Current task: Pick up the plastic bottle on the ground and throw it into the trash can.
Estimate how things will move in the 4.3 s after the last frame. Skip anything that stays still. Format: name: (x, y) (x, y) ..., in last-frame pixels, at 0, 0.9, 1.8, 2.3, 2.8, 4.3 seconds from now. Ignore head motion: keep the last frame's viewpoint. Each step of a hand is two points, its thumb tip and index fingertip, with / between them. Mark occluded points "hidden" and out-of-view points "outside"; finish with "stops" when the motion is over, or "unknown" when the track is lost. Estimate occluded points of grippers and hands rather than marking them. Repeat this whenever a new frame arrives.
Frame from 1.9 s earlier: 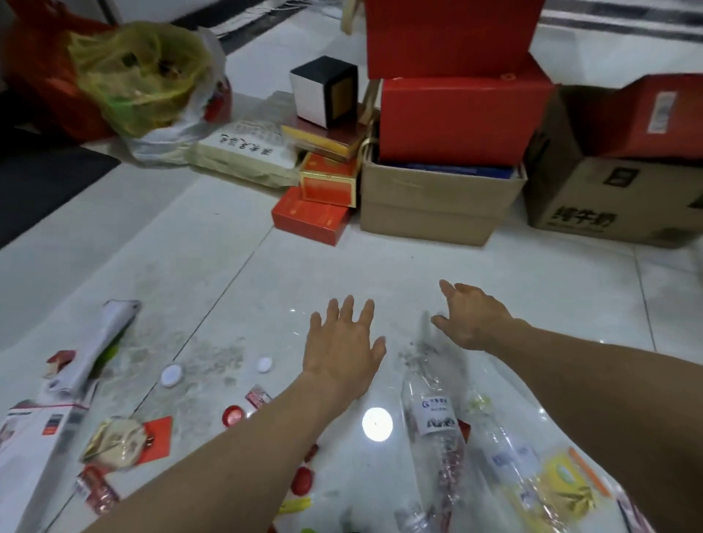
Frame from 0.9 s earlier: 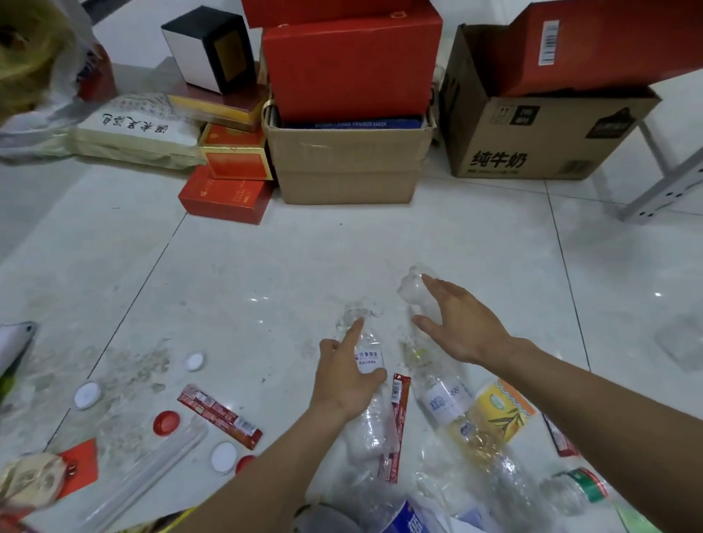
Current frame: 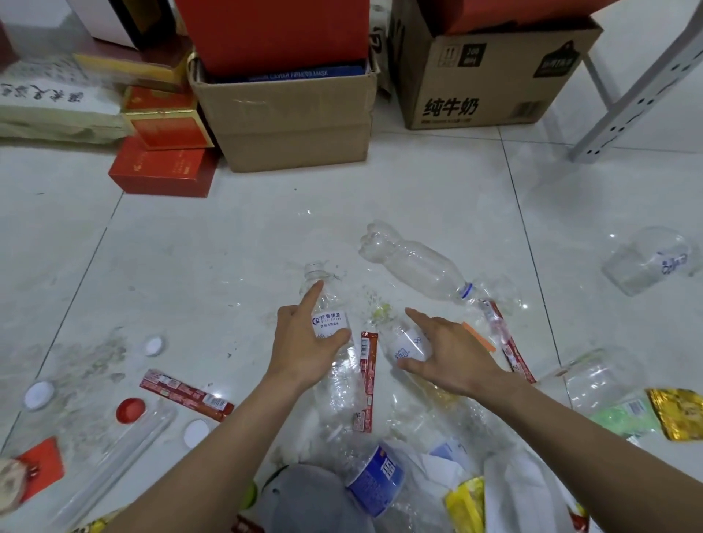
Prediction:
small clear bottle with white label: (335, 346) outside hidden hidden hidden hidden
clear bottle with white label and yellowish neck: (428, 376) (75, 284) hidden hidden hidden hidden
left hand: (348, 325)/(319, 275) (0, 316)/outside unknown
right hand: (395, 358)/(407, 303) (16, 281)/(36, 208) unknown

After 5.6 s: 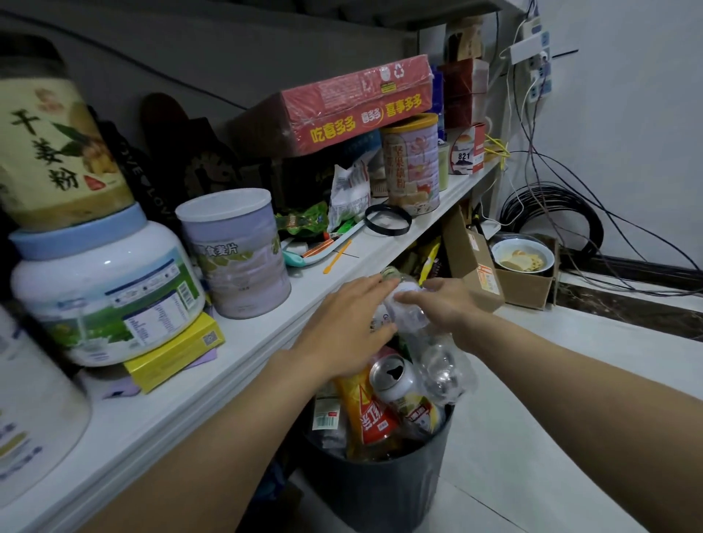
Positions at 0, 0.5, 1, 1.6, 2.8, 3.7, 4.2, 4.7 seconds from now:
clear bottle with white label and yellowish neck: (426, 339) (424, 362) (428, 368) stops
left hand: (397, 318)/(399, 268) (393, 343)/(395, 296) (453, 322)/(449, 280) outside unknown
right hand: (393, 293)/(416, 289) (389, 310)/(404, 303) (472, 313)/(477, 283) outside unknown

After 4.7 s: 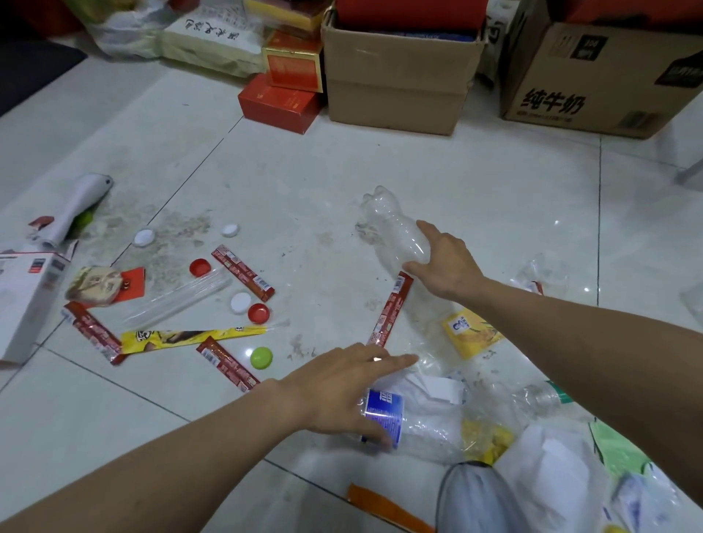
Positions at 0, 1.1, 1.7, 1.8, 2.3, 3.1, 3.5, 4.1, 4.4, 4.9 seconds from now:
curvy clear bottle with blue neck ring: (402, 236) (413, 216) (308, 169) (267, 171) outside hidden hidden hidden hidden hidden
clear bottle with blue label: (409, 422) (379, 363) (201, 256) (136, 243) outside hidden hidden hidden hidden hidden
left hand: (396, 436)/(415, 348) (356, 375)/(374, 324) (193, 292)/(170, 233) (132, 292)/(89, 234) outside unknown
right hand: (405, 262)/(420, 218) (406, 238)/(425, 200) (303, 195)/(320, 153) (264, 199)/(282, 158) outside unknown

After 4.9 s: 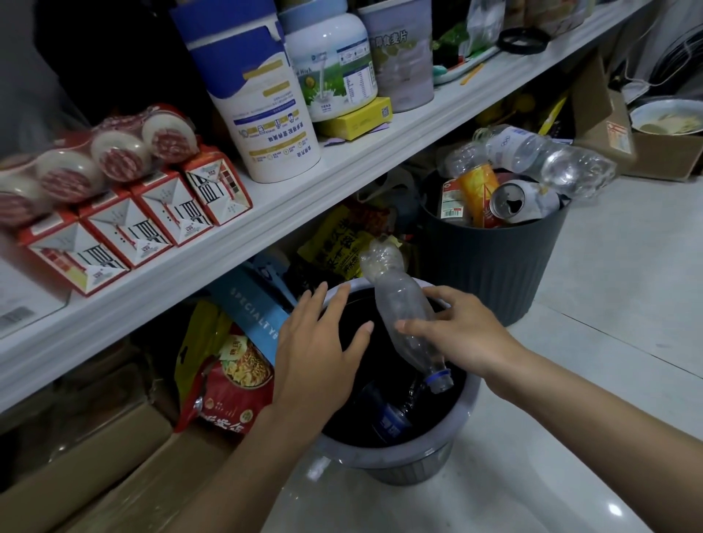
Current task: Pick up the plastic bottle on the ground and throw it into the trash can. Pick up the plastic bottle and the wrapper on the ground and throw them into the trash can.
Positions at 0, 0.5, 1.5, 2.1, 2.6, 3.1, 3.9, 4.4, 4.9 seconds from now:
curvy clear bottle with blue neck ring: (406, 315) (385, 397) stops
left hand: (368, 317)/(345, 274) (396, 303)/(376, 256) outside unknown
right hand: (394, 321)/(411, 283) (435, 296)/(444, 277) unknown

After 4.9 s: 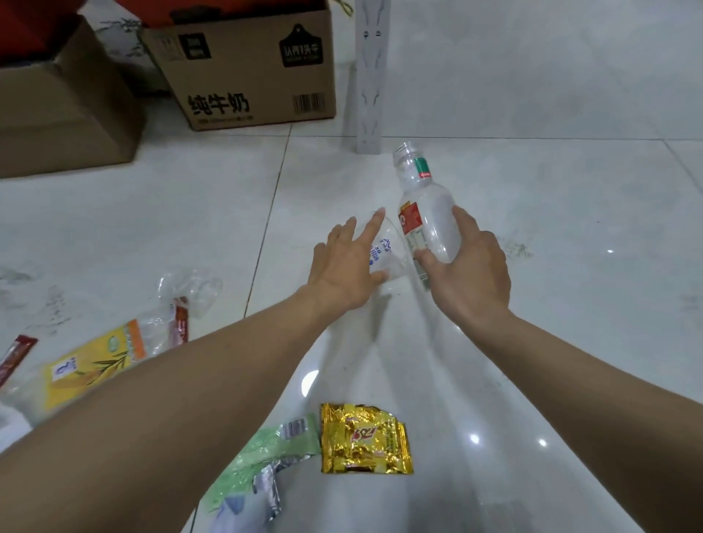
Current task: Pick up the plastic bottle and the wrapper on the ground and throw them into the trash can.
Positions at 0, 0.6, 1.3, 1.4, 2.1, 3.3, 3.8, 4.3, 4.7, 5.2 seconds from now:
clear bottle with red label and green neck band: (428, 218) (380, 203) outside outside outside hidden hidden hidden hidden hidden
clear plastic cup with blue print: (382, 251) (323, 255) outside outside outside hidden hidden hidden hidden hidden
left hand: (385, 269)/(376, 206) (322, 274)/(305, 211) outside outside unknown
right hand: (423, 242)/(456, 202) (370, 229)/(407, 182) outside/(42, 169) outside outside unknown

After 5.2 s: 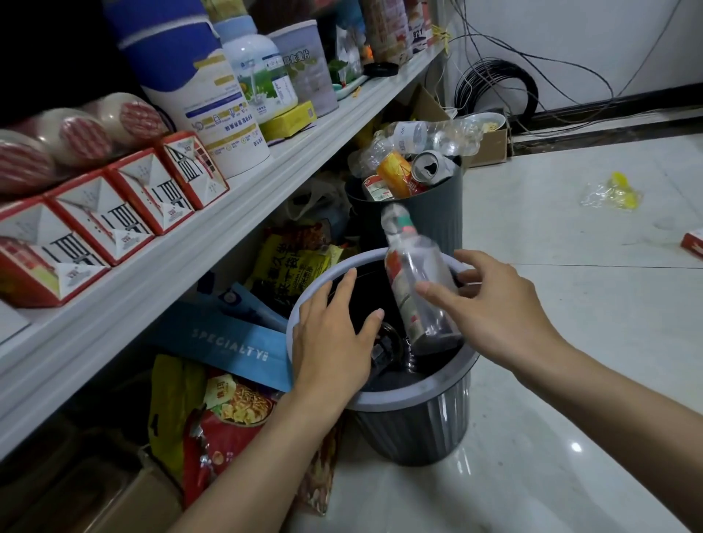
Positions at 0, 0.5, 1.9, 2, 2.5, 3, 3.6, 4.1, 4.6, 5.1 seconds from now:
clear bottle with red label and green neck band: (421, 284) (371, 320) hidden hidden hidden hidden hidden hidden hidden hidden
left hand: (378, 303)/(348, 262) (474, 285)/(449, 238) unknown
right hand: (420, 278)/(448, 244) (546, 287)/(554, 248) unknown

